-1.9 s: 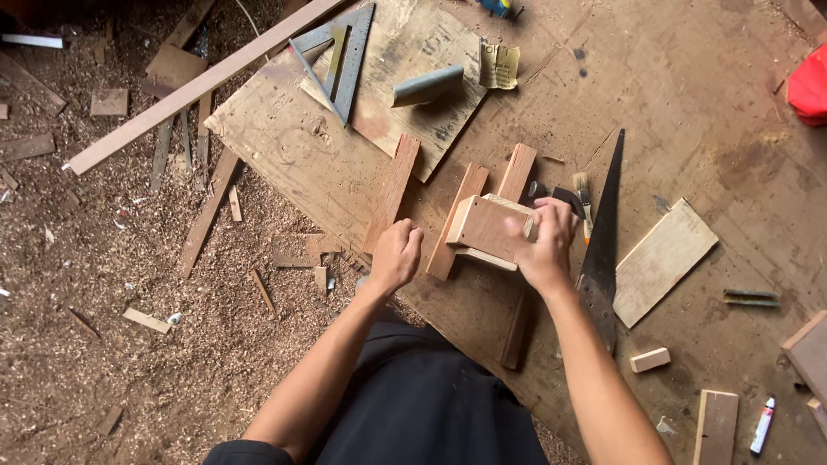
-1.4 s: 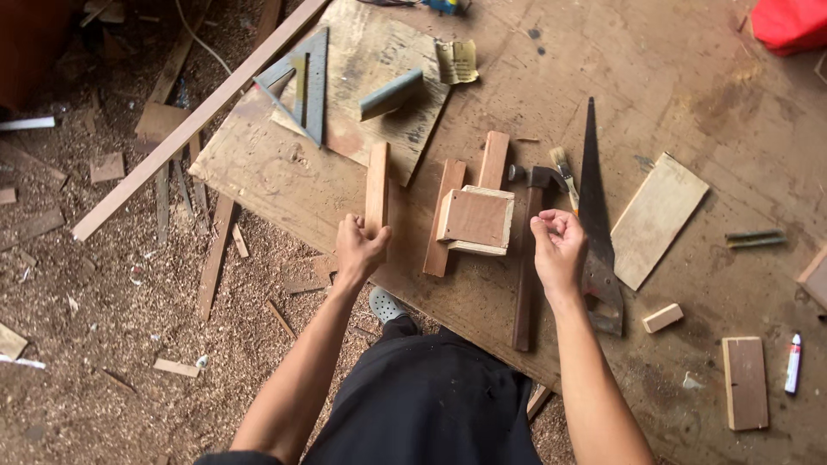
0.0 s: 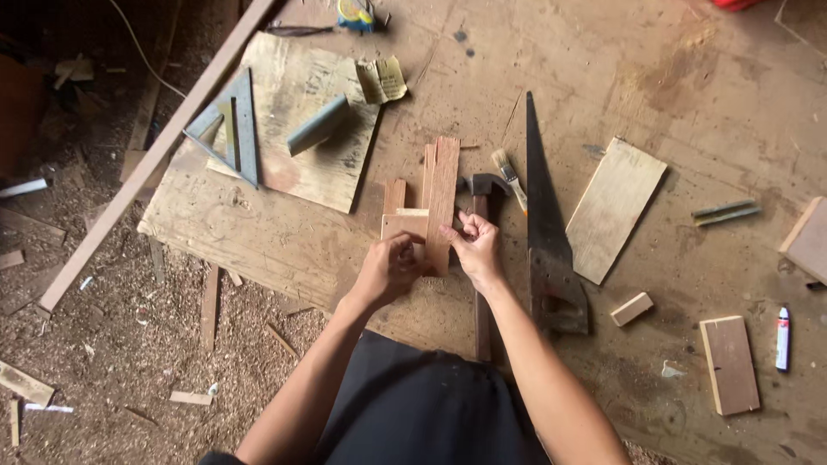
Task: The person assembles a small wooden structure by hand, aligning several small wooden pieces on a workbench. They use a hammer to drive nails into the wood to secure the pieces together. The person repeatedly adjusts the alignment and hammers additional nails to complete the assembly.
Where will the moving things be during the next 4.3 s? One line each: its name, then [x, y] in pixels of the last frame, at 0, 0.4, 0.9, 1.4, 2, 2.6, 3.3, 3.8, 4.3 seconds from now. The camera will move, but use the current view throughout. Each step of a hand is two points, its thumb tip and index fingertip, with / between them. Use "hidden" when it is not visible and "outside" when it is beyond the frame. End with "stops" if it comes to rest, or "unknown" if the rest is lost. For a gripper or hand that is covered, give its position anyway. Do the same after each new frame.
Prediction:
reddish wooden slat: [442, 207] [439, 201] [433, 199] [436, 191] stops
left hand: [431, 268]/[421, 251] [429, 258]/[419, 256] [430, 258]/[418, 254] [429, 249]/[411, 248] [426, 249]/[424, 217] [427, 248]/[424, 224] [430, 249]/[414, 246] [426, 251]/[412, 248] [422, 252]/[407, 241]
right hand: [442, 227]/[475, 239] [440, 221]/[473, 233] [439, 221]/[470, 233] [439, 248]/[473, 255] [435, 242]/[469, 257] [439, 242]/[472, 256] [445, 242]/[473, 258] [440, 247]/[474, 256] [463, 229]/[469, 245]

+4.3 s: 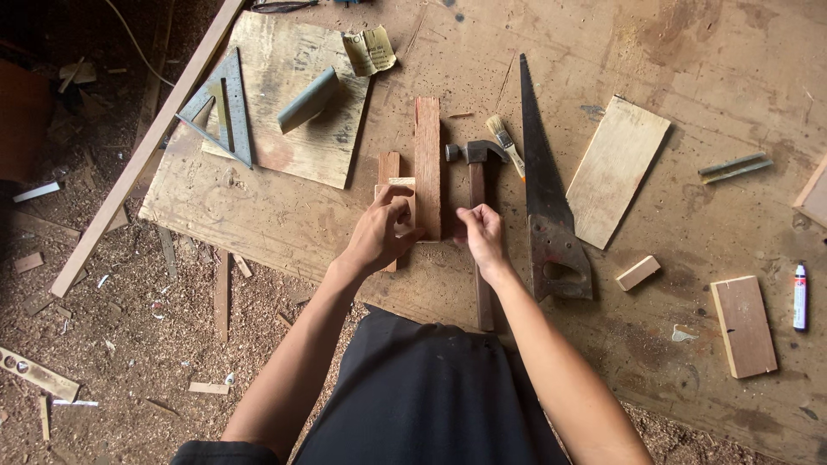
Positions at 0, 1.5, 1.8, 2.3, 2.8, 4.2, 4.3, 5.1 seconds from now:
reddish wooden slat: [428, 168] [431, 171] [431, 171] [430, 170] [431, 168] [431, 166] [428, 167] [397, 165]
left hand: [419, 234]/[402, 224] [419, 236]/[415, 219] [421, 235]/[414, 219] [424, 234]/[422, 219] [421, 234]/[421, 217] [461, 245]/[435, 198] [447, 232]/[430, 189] [400, 222]/[404, 191]
right hand: [462, 209]/[470, 226] [432, 214]/[442, 198] [432, 215]/[441, 198] [431, 213]/[441, 196] [429, 212]/[432, 206] [500, 249]/[485, 242] [505, 252]/[488, 245] [496, 240]/[491, 235]

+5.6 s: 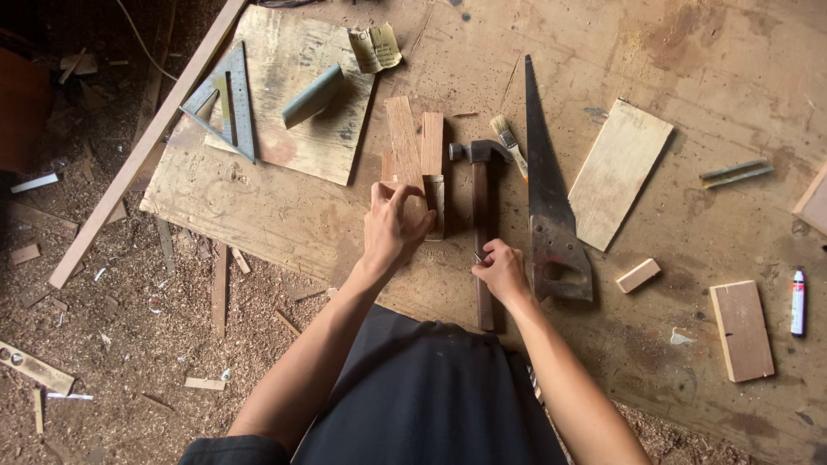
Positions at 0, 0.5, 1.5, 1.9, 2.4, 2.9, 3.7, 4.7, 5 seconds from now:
reddish wooden slat: [407, 163] [431, 162] [438, 169] [439, 170] [441, 168] [440, 168] [442, 167] [441, 173] [454, 172]
left hand: [431, 213]/[417, 189] [435, 223]/[423, 208] [429, 231]/[436, 212] [431, 228]/[440, 212] [430, 227]/[440, 209] [429, 226]/[436, 201] [435, 227]/[439, 197] [430, 202]/[428, 203] [436, 203]/[433, 197]
right hand: [479, 265]/[486, 250] [490, 211]/[499, 217] [439, 191]/[463, 186] [441, 192]/[465, 189] [442, 190]/[469, 192] [444, 187]/[470, 195] [450, 182]/[471, 199] [454, 197]/[460, 185] [449, 206]/[466, 188]

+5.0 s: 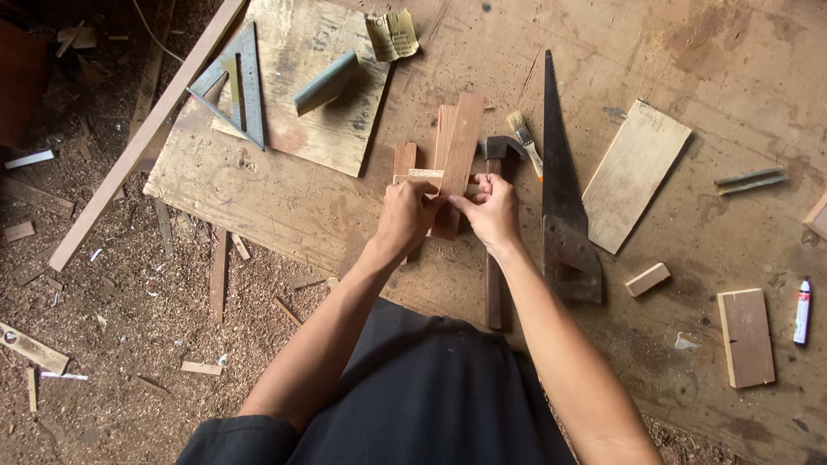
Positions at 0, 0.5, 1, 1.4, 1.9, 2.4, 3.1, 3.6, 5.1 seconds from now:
right hand: [452, 198]/[470, 181] [447, 210]/[464, 169] [445, 208]/[462, 172] [454, 208]/[484, 220] [446, 231]/[464, 174] [449, 237]/[457, 185] [454, 237]/[458, 181] [455, 235]/[452, 198] [458, 221]/[487, 219]

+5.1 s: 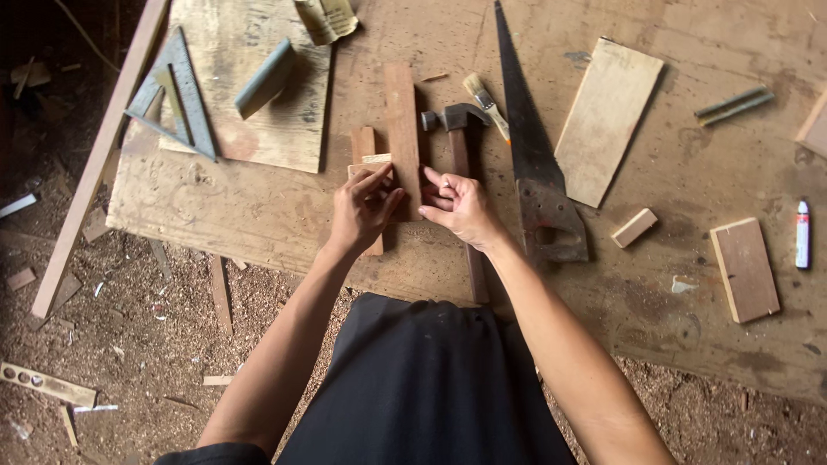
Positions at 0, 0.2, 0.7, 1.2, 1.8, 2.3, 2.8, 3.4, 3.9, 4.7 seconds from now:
small metal nail: hidden [443, 192] hidden hidden hidden [432, 199] [428, 212] [423, 210] [419, 209] hidden
left hand: [399, 193]/[392, 163] [400, 192]/[393, 162] [400, 196]/[389, 160] [406, 194]/[412, 184] [408, 214]/[416, 210] [408, 208]/[416, 208] [411, 206]/[412, 205] [415, 212]/[413, 197] [416, 220]/[422, 204] [411, 211]/[413, 204]
right hand: [424, 208]/[452, 202] [419, 213]/[455, 201] [421, 216]/[455, 207] [422, 213]/[429, 201] [422, 211]/[430, 172] [440, 202]/[436, 204] [434, 217]/[429, 206] [421, 214]/[414, 208] [417, 218]/[417, 211] [453, 206]/[480, 175]

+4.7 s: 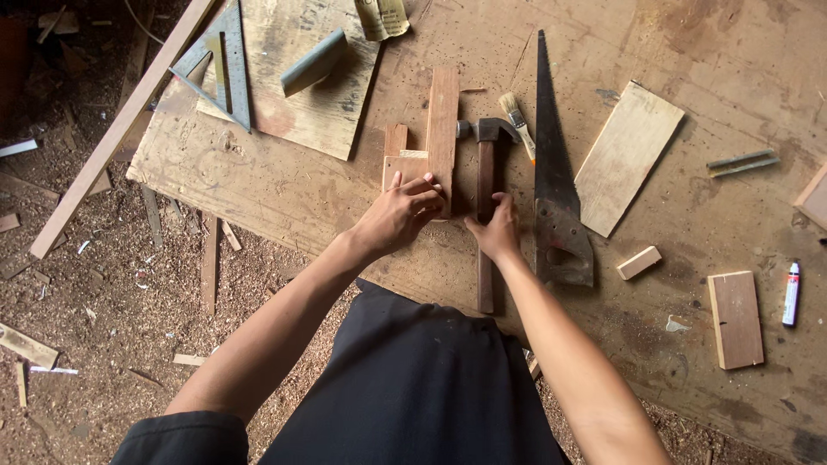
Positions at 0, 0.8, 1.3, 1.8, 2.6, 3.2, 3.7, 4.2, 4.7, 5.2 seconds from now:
reddish wooden slat: [442, 142] [440, 140] [440, 141] [441, 143] [443, 138] [443, 134] [457, 149] [464, 148] [465, 144] [471, 145]
claw hammer with wooden handle: [486, 203] [502, 206] [536, 214] [536, 239] [514, 266] [519, 252] [492, 159] [490, 160] [491, 154] [490, 151]
small metal nail: hidden hidden hidden hidden hidden hidden hidden [430, 194] [454, 204] hidden
left hand: [438, 214]/[441, 208] [436, 207]/[439, 203] [436, 213]/[438, 211] [437, 217]/[440, 212] [438, 218]/[443, 207] [435, 216]/[440, 199] [451, 215]/[451, 201] [437, 197]/[438, 194] [462, 207]/[463, 201] [467, 205]/[464, 201]
right hand: [467, 219]/[498, 195] [487, 214]/[509, 192] [517, 237]/[526, 212] [537, 263]/[542, 273] [521, 290]/[527, 281] [523, 276]/[529, 275] [448, 181]/[479, 163] [457, 185]/[481, 166] stops

